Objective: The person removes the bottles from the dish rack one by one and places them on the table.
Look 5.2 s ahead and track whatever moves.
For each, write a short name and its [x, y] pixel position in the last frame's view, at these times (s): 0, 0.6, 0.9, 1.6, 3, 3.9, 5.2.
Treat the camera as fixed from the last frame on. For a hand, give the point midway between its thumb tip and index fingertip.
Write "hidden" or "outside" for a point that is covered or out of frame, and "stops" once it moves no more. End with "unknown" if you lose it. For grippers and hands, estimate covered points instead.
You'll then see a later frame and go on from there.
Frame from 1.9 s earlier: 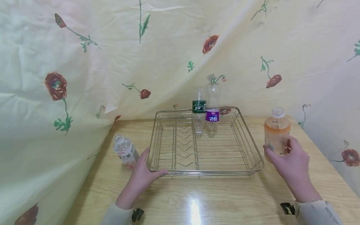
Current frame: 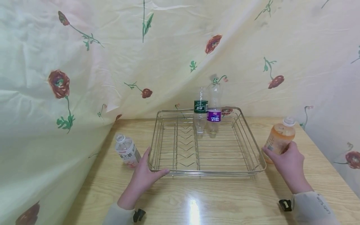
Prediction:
right hand: [278, 147] [277, 148] [277, 148] [281, 148] [293, 138] [302, 131] [291, 120]

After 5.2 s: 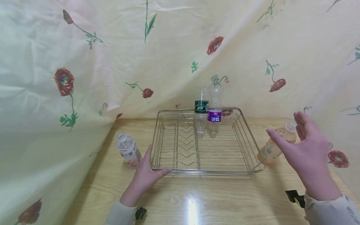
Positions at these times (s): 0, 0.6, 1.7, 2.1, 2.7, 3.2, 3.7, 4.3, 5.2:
right hand: [291, 121] [275, 116] [250, 110] [246, 109] [239, 110] [235, 109] [232, 110] [224, 113] [220, 115]

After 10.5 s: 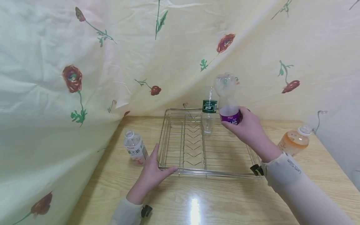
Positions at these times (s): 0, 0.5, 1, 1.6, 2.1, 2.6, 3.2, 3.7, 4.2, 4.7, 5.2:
clear bottle with purple label: [228, 106] [227, 108] [225, 112] [223, 120] [222, 124] [221, 128] [221, 130] [220, 135] [218, 141] [217, 147] [216, 153]
right hand: [233, 117] [233, 119] [234, 123] [232, 132] [232, 136] [231, 139] [232, 141] [232, 146] [232, 150] [232, 154] [230, 159]

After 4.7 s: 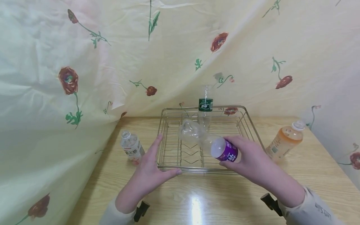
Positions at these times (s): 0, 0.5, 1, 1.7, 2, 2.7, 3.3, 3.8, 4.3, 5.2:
clear bottle with purple label: [213, 144] [212, 150] [210, 156] [207, 163] [206, 167] [201, 176] [196, 179] [195, 180] [194, 179] [190, 175]
left hand: [177, 151] [178, 151] [181, 154] [184, 161] [186, 165] [194, 177] [196, 184] [195, 184] [193, 183] [186, 180]
right hand: [228, 151] [226, 156] [225, 161] [224, 166] [223, 168] [216, 178] [213, 179] [211, 178] [212, 177] [225, 165]

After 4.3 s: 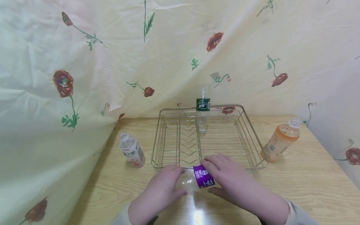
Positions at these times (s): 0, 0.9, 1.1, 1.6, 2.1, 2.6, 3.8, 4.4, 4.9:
clear bottle with purple label: [192, 179] [188, 174] [187, 174] [182, 171] [178, 169] [172, 167] [148, 163] [133, 162] [130, 161]
left hand: [192, 183] [184, 180] [184, 180] [180, 177] [178, 176] [173, 173] [155, 168] [145, 168] [142, 168]
right hand: [210, 176] [222, 164] [225, 163] [231, 160] [237, 161] [243, 159] [256, 153] [259, 154] [260, 155]

